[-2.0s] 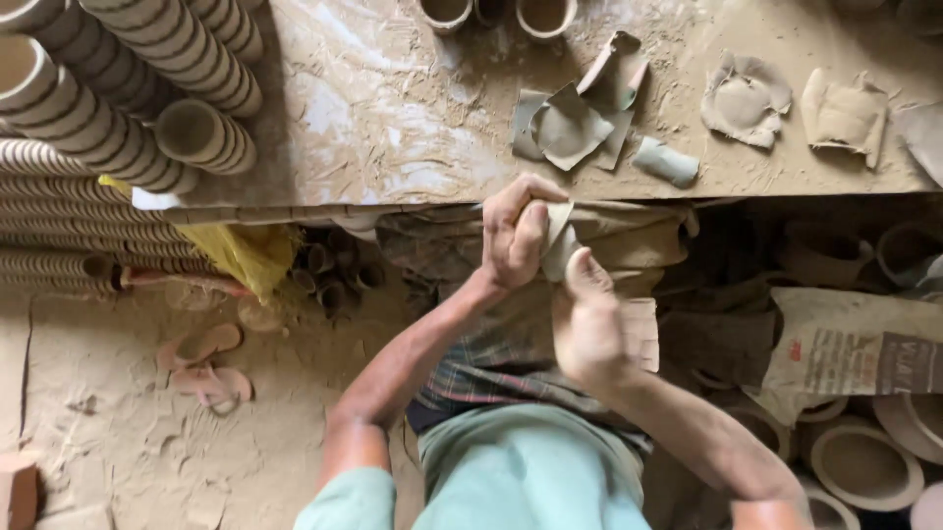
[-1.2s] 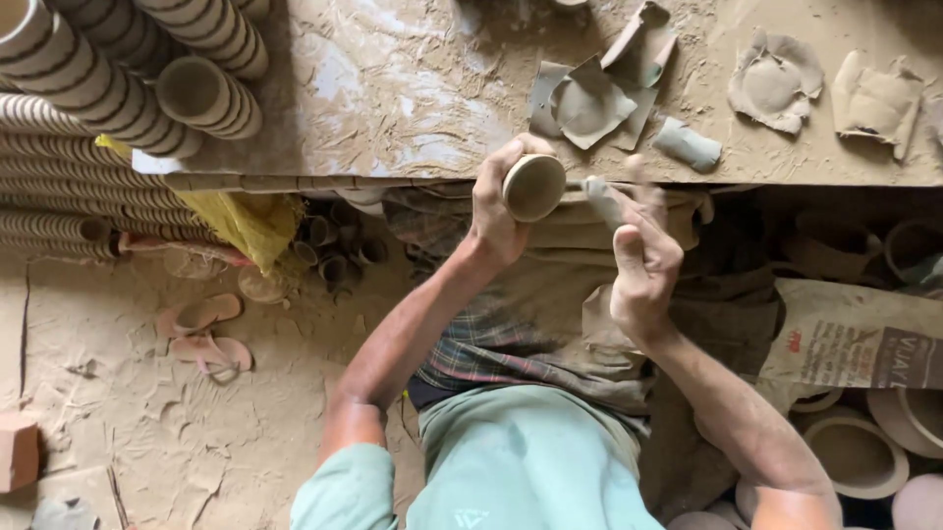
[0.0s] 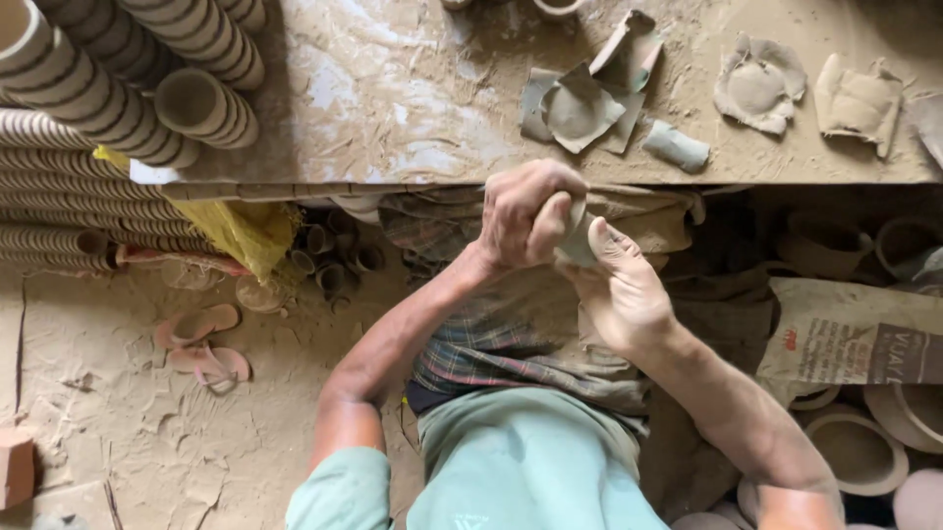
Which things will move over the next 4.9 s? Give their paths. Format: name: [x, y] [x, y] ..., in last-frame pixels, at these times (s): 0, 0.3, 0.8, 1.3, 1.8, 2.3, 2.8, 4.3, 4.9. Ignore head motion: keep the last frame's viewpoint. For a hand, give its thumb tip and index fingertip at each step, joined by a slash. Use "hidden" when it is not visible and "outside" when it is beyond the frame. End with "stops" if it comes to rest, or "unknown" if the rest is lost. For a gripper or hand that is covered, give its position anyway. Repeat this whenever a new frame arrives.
small clay cup: [563, 215] [557, 213] [559, 220] [540, 217] [449, 203] [502, 270] [517, 263] [479, 209] [452, 307]
rolled grey-green sandpaper: [578, 241] [573, 247] [565, 255] [549, 238] [531, 226] [571, 267] [548, 290] [536, 245] [591, 295]
left hand: [566, 198]/[578, 188] [557, 178]/[579, 193] [559, 206]/[573, 201] [524, 183]/[544, 186] [473, 200]/[477, 189] [487, 236]/[521, 246] [514, 260]/[523, 246] [489, 216]/[490, 189] [429, 281]/[460, 285]
right hand: [555, 250]/[550, 242] [549, 257]/[546, 241] [568, 254]/[553, 240] [555, 244]/[524, 253] [553, 228]/[522, 219] [585, 284]/[569, 265] [532, 300]/[522, 299] [554, 237]/[521, 239] [603, 302]/[578, 285]

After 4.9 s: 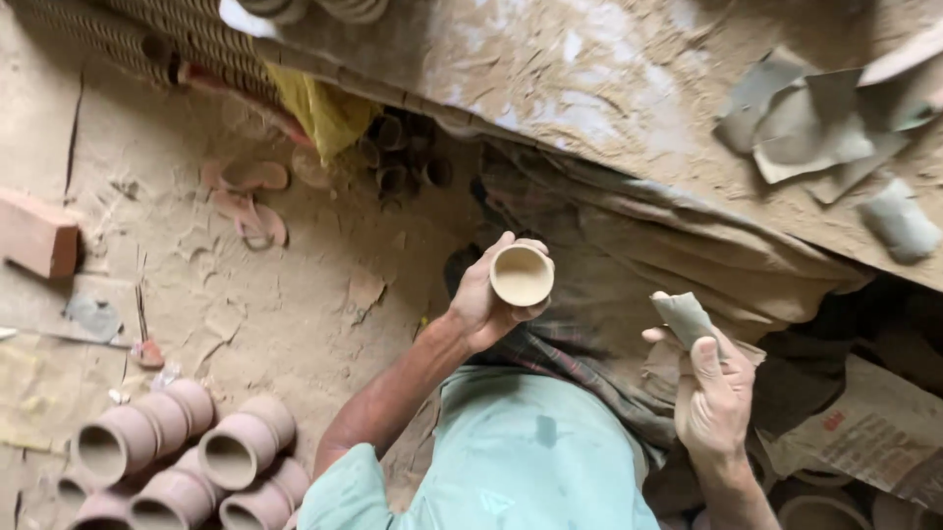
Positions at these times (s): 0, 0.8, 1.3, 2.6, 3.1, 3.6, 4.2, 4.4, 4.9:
small clay cup: [522, 275] outside outside stops
rolled grey-green sandpaper: [688, 322] [675, 306] [674, 303] [700, 311] [731, 311] outside outside [942, 140] [942, 140]
small ribbed clay cup: outside outside outside outside [710, 113] [712, 199] [695, 238] [693, 241] [702, 269]
flat creased beige sandpaper: [741, 358] [741, 358] [741, 358] [741, 358] [741, 358] [741, 358] [741, 358] [741, 358] [706, 346]
left hand: [503, 235]/[537, 252] [396, 46]/[364, 48] outside [641, 8]/[623, 23] [613, 99]/[622, 133] [609, 183]/[613, 212] [595, 224]/[591, 255] [589, 225]/[575, 256] [626, 239]/[658, 254]
right hand: [703, 339]/[675, 304] [690, 324]/[672, 288] [690, 320]/[673, 286] [702, 332]/[682, 290] [737, 330]/[714, 291] outside/[915, 256] outside [852, 252]/[922, 219] [705, 358]/[718, 354]

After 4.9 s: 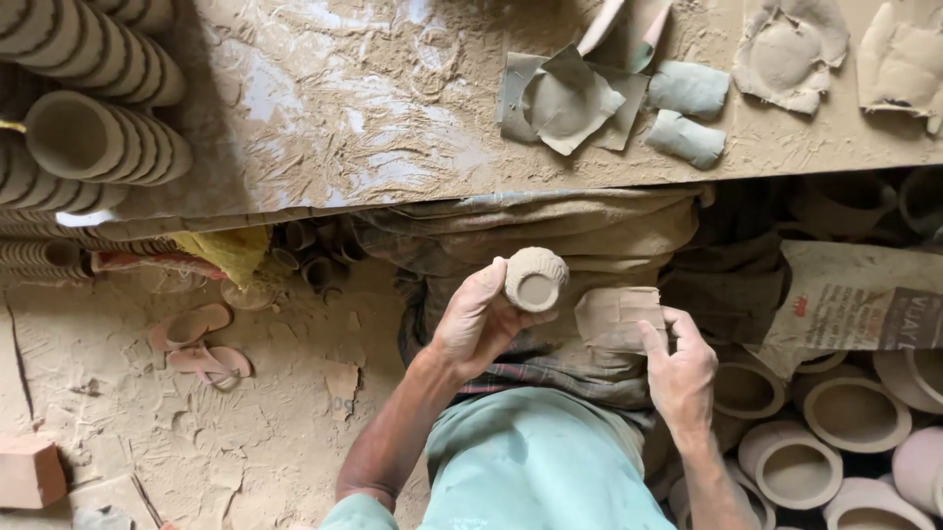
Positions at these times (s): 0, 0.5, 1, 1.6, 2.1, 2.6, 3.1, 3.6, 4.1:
small ribbed clay cup: [535, 280] [579, 283] [617, 295] [609, 266] [608, 272] [589, 233] [591, 231] [602, 236] [605, 189]
flat creased beige sandpaper: [620, 319] [663, 326] [665, 302] [651, 287] [643, 288] [598, 276] [660, 251] [659, 241] [643, 233]
left hand: [496, 260]/[535, 259] [563, 317]/[575, 295] [604, 333]/[623, 316] [602, 302]/[605, 281] [613, 305]/[614, 281] [596, 263]/[598, 245] [565, 235]/[594, 217] [604, 272]/[613, 255] [608, 238]/[625, 205]
right hand: [638, 325]/[651, 314] [690, 283]/[663, 289] [674, 213]/[644, 235] [661, 208]/[631, 220] [668, 214]/[628, 169] [651, 310]/[613, 226] [674, 271]/[676, 225] [679, 254]/[654, 171] [683, 239]/[637, 171]

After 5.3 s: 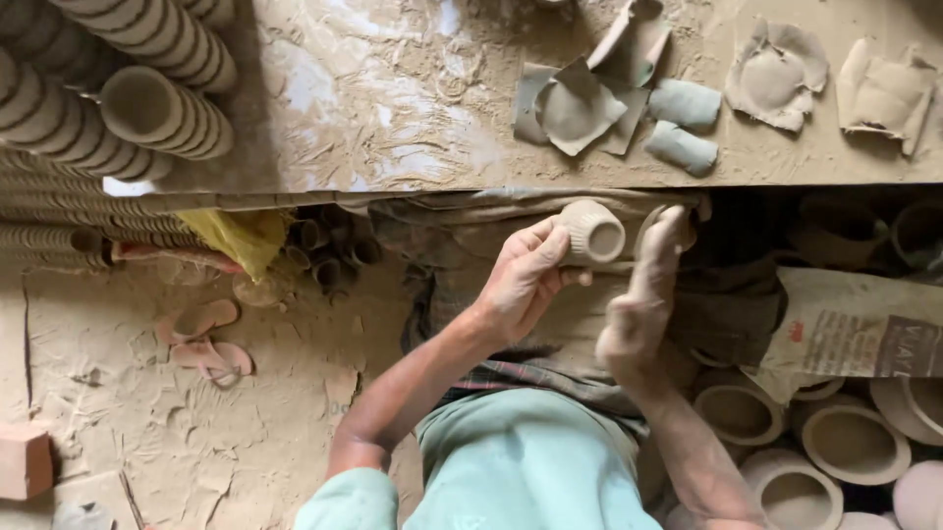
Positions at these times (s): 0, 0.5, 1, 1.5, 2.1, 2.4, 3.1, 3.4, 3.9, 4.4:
small ribbed clay cup: [591, 234] [599, 211] [595, 236] [616, 243] [582, 229] [604, 235] [588, 231] [587, 209] [593, 197] [571, 184]
flat creased beige sandpaper: [648, 258] [634, 226] [657, 233] [650, 220] [681, 243] [640, 234] [634, 222] [664, 255] [620, 241] [624, 227]
left hand: [562, 230]/[591, 221] [599, 251]/[604, 234] [572, 233]/[598, 223] [609, 282]/[616, 258] [553, 227]/[583, 212] [596, 276]/[609, 262] [573, 228]/[593, 216] [564, 233]/[586, 203] [580, 231]/[593, 212] [552, 199]/[571, 174]
right hand: [645, 301]/[677, 218] [626, 253]/[642, 172] [677, 262]/[654, 213] [640, 263]/[664, 170] [684, 274]/[686, 221] [600, 273]/[643, 196] [660, 245]/[630, 175] [657, 293]/[666, 218] [622, 274]/[647, 183] [628, 261]/[631, 194]

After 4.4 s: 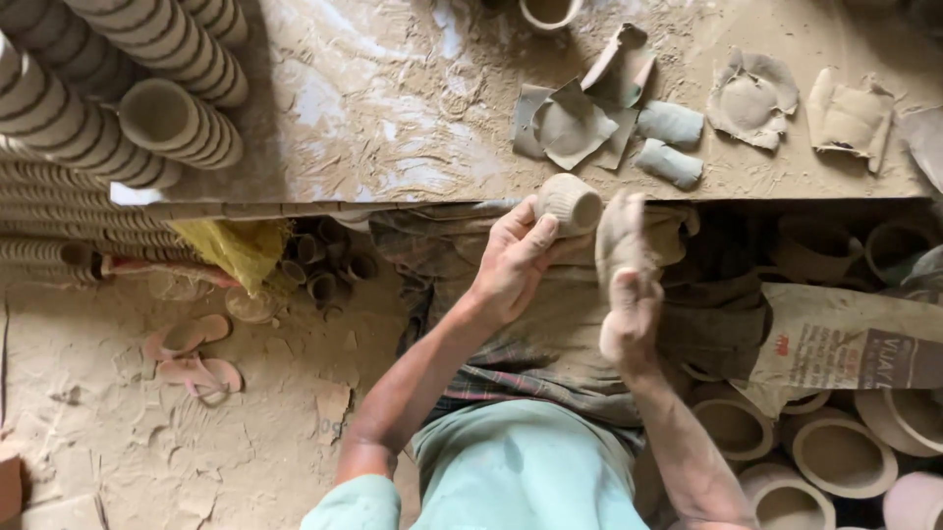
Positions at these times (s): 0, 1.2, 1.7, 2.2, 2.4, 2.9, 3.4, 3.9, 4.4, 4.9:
small ribbed clay cup: [569, 205] [582, 233] [621, 221] [557, 251] [570, 247] [568, 234] [575, 235] [578, 228] [581, 240] [577, 243]
flat creased beige sandpaper: [619, 244] [610, 231] [617, 228] [623, 254] [610, 264] [605, 272] [614, 268] [596, 251] [633, 257] [604, 234]
left hand: [551, 218]/[569, 195] [577, 262]/[590, 248] [588, 266]/[614, 245] [532, 235]/[561, 237] [554, 270]/[578, 238] [567, 265]/[573, 222] [566, 260]/[576, 230] [576, 260]/[588, 242] [567, 268]/[577, 240] [583, 285]/[593, 260]
right hand: [624, 276]/[625, 214] [662, 224]/[609, 180] [668, 208]/[605, 183] [679, 245]/[639, 193] [662, 249]/[616, 203] [650, 260]/[607, 217] [615, 304]/[639, 231] [587, 273]/[603, 211] [667, 264]/[634, 222] [612, 267]/[624, 193]

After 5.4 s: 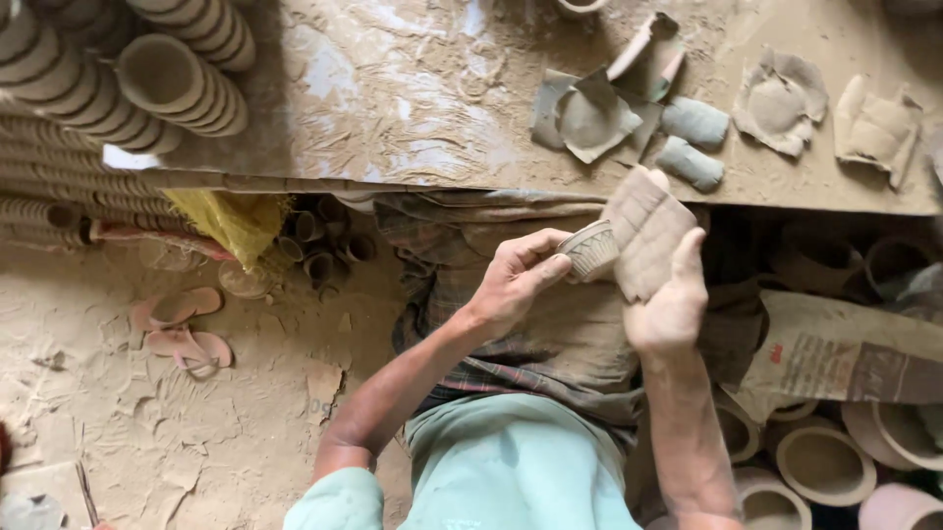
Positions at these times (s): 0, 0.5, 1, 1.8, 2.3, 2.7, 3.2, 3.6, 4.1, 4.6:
small ribbed clay cup: [591, 250] [581, 248] [598, 245] [591, 247] [599, 241] [599, 240] [614, 234] [585, 215] [604, 249] [581, 248]
flat creased beige sandpaper: [648, 233] [626, 267] [621, 279] [638, 243] [655, 281] [647, 290] [615, 284] [606, 251] [672, 255] [658, 264]
left hand: [569, 263]/[586, 249] [577, 263]/[589, 254] [581, 272]/[597, 253] [580, 279]/[598, 248] [579, 272]/[595, 252] [582, 271]/[595, 248] [600, 278]/[616, 255] [581, 259]/[598, 234] [579, 270]/[594, 256] [537, 234]/[594, 233]
right hand: [699, 228]/[649, 178] [661, 274]/[625, 209] [615, 315]/[641, 242] [670, 254]/[637, 189] [653, 321]/[684, 243] [640, 325]/[664, 251] [595, 322]/[623, 262] [598, 282]/[620, 218] [724, 265]/[677, 199] [710, 273]/[665, 222]

